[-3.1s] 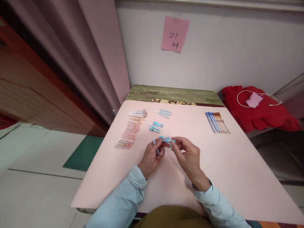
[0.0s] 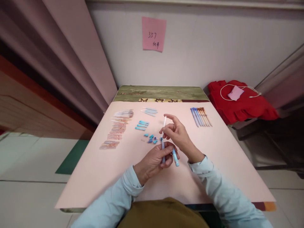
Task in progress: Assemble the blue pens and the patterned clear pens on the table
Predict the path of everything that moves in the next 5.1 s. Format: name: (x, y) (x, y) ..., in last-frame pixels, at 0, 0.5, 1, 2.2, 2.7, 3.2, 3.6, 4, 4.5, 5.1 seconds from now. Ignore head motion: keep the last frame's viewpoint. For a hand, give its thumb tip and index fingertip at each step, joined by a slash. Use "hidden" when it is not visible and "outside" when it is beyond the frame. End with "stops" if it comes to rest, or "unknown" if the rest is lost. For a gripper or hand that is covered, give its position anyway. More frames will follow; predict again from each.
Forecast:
periwinkle blue pen barrel: (163, 152) (177, 140) (168, 117) (145, 129) (148, 127) (160, 135) (161, 135) (174, 131) (152, 148) (153, 151)
light blue upper pen tube: (175, 158) (183, 150) (177, 134) (155, 125) (159, 126) (147, 121) (146, 125) (132, 128) (138, 131) (135, 130)
white pen refill: (164, 127) (172, 122) (167, 107) (141, 123) (145, 122) (158, 130) (158, 129) (171, 123) (149, 143) (147, 146)
left hand: (174, 146)/(174, 151) (183, 138)/(181, 144) (178, 123)/(175, 131) (152, 121)/(152, 124) (155, 121)/(155, 124) (144, 119)/(145, 120) (143, 121)/(145, 122) (128, 126)/(130, 126) (133, 129)/(134, 128) (131, 131)/(133, 129)
right hand: (164, 129)/(165, 117) (172, 125)/(170, 114) (166, 112)/(165, 104) (159, 130)/(159, 135) (151, 135)/(150, 135) (163, 143)/(163, 145) (163, 140)/(163, 142) (175, 138)/(175, 139) (157, 155)/(158, 155) (146, 142)/(146, 143)

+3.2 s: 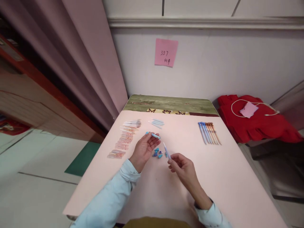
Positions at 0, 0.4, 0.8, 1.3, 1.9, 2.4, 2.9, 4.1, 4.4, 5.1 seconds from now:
periwinkle blue pen barrel: (168, 155) (169, 156) (181, 152) (159, 167) (159, 171) (159, 174) stops
light blue upper pen tube: (155, 136) (154, 139) (140, 141) (145, 144) (143, 144) (141, 145) (149, 147) (154, 150) (157, 151) (157, 151)
white pen refill: (165, 146) (165, 146) (179, 141) (156, 158) (154, 161) (153, 164) stops
small metal spring: (149, 154) (149, 154) (149, 154) (149, 154) (150, 154) (151, 154) (160, 155) (160, 154) (161, 150) (158, 151)
left hand: (152, 133)/(153, 134) (151, 135)/(153, 135) (137, 139)/(138, 138) (141, 142)/(142, 141) (139, 145)/(141, 143) (138, 144)/(140, 142) (146, 145)/(149, 143) (150, 151)/(151, 149) (154, 151)/(154, 150) (155, 152)/(155, 150)
right hand: (169, 161)/(170, 162) (170, 158)/(170, 159) (182, 157)/(182, 156) (163, 172)/(163, 172) (152, 156)/(152, 157) (152, 150)/(152, 152) (163, 151)/(163, 153) (167, 144)/(167, 148) (165, 147)/(163, 145) (161, 152)/(158, 148)

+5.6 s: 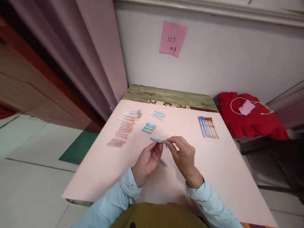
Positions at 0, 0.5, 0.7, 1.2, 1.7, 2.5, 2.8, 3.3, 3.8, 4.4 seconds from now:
periwinkle blue pen barrel: (163, 162) (163, 162) (163, 162) (158, 157) (163, 160) (163, 160) (163, 160) (163, 160) (163, 160) (160, 157)
light blue upper pen tube: (160, 141) (159, 144) (148, 140) (143, 139) (143, 141) (152, 144) (157, 146) (157, 146) (157, 147) (139, 138)
left hand: (156, 142)/(157, 141) (156, 143)/(157, 142) (145, 140)/(146, 138) (140, 139)/(140, 139) (141, 140)/(141, 139) (148, 142)/(149, 142) (154, 143)/(155, 143) (155, 145)/(156, 144) (155, 146)/(156, 146) (136, 139)/(136, 138)
right hand: (167, 142)/(165, 143) (169, 141)/(169, 145) (173, 146)/(174, 150) (162, 160)/(164, 161) (168, 145)/(166, 146) (168, 143)/(168, 144) (164, 149)/(162, 148) (162, 150)/(160, 148) (163, 151)/(160, 148) (165, 160)/(164, 160)

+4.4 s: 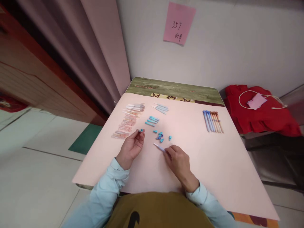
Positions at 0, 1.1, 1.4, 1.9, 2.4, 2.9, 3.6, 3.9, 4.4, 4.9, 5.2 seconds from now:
periwinkle blue pen barrel: (162, 149) (171, 146) (171, 145) (173, 145) (172, 145) (172, 146) (171, 155) (173, 159) (176, 160) (174, 162) (174, 163)
light blue upper pen tube: (142, 130) (157, 137) (158, 136) (159, 136) (158, 135) (159, 136) (164, 143) (167, 146) (168, 145) (168, 150) (169, 150)
white pen refill: (156, 145) (163, 141) hidden hidden hidden hidden hidden hidden hidden hidden hidden
left hand: (139, 131)/(139, 130) (154, 133)/(155, 134) (154, 131)/(154, 133) (155, 132)/(155, 133) (155, 130)/(155, 132) (155, 130)/(155, 132) (161, 132)/(164, 134) (165, 136)/(168, 138) (165, 136)/(169, 138) (171, 147)/(171, 147) (174, 153)/(173, 154)
right hand: (167, 152)/(166, 153) (173, 147)/(171, 144) (171, 145)/(171, 143) (171, 147)/(172, 141) (172, 146)/(173, 146) (171, 147)/(174, 150) (170, 156)/(170, 154) (174, 159)/(167, 161) (174, 161)/(170, 161) (174, 162)/(169, 164) (172, 163)/(170, 157)

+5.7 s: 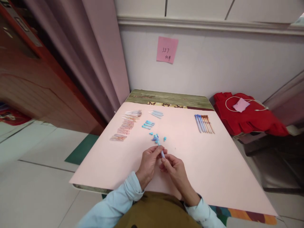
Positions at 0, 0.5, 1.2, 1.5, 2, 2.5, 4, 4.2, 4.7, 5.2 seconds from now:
periwinkle blue pen barrel: (163, 156) (149, 155) (154, 160) (153, 161) (142, 158) (140, 159) (144, 157) stops
light blue upper pen tube: (160, 146) (149, 140) (159, 146) (158, 145) (144, 142) (143, 143) (147, 142) stops
turquoise pen end cap: (165, 139) (165, 138) (166, 133) (170, 133) (164, 139) hidden (165, 141) stops
left hand: (162, 145)/(163, 148) (151, 145)/(153, 144) (159, 150)/(162, 150) (158, 149)/(161, 149) (145, 148)/(145, 145) (143, 148)/(145, 146) (147, 144)/(148, 145) (146, 143)/(147, 146) (145, 143)/(147, 143) (146, 145)/(147, 142)
right hand: (163, 158)/(159, 158) (166, 140)/(166, 137) (166, 132)/(167, 132) (170, 133)/(170, 132) (165, 138)/(164, 138) (158, 137)/(157, 139) (166, 135)/(164, 134) (167, 134)/(165, 134) (174, 129)/(174, 128) (163, 135)/(161, 133)

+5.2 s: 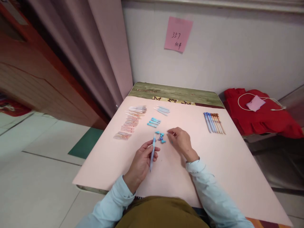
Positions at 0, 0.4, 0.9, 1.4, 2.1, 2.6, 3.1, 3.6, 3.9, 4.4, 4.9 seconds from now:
periwinkle blue pen barrel: (152, 160) (150, 161) (156, 165) (158, 166) (161, 165) (152, 159) (153, 158) (156, 160) (157, 160) hidden hidden
light blue upper pen tube: (154, 144) (152, 144) (162, 147) (164, 147) (168, 150) (154, 145) (155, 145) (158, 147) (162, 148) (163, 149) (166, 149)
turquoise pen end cap: (173, 140) (173, 140) (173, 140) (173, 140) (173, 140) (173, 140) (174, 139) (175, 134) (174, 138) (172, 139) (173, 142)
dark blue pen collar: (169, 134) (168, 132) (166, 136) (169, 137) (171, 145) (154, 138) (156, 139) (160, 140) (164, 144) (166, 146) (169, 146)
left hand: (155, 146)/(155, 142) (154, 147)/(155, 144) (162, 152)/(164, 149) (164, 152)/(165, 149) (169, 154)/(170, 154) (155, 143)/(159, 146) (153, 143)/(157, 143) (159, 145)/(163, 144) (163, 148)/(165, 147) (164, 151)/(166, 148) (166, 152)/(167, 149)
right hand: (171, 134)/(169, 132) (170, 133)/(168, 132) (168, 136)/(165, 136) (171, 137)/(167, 134) (172, 147)/(169, 146) (187, 131)/(185, 131) (176, 142)/(172, 140) (176, 135)/(176, 132) (176, 137)/(173, 134) (174, 140)/(173, 137) (174, 143)/(172, 138)

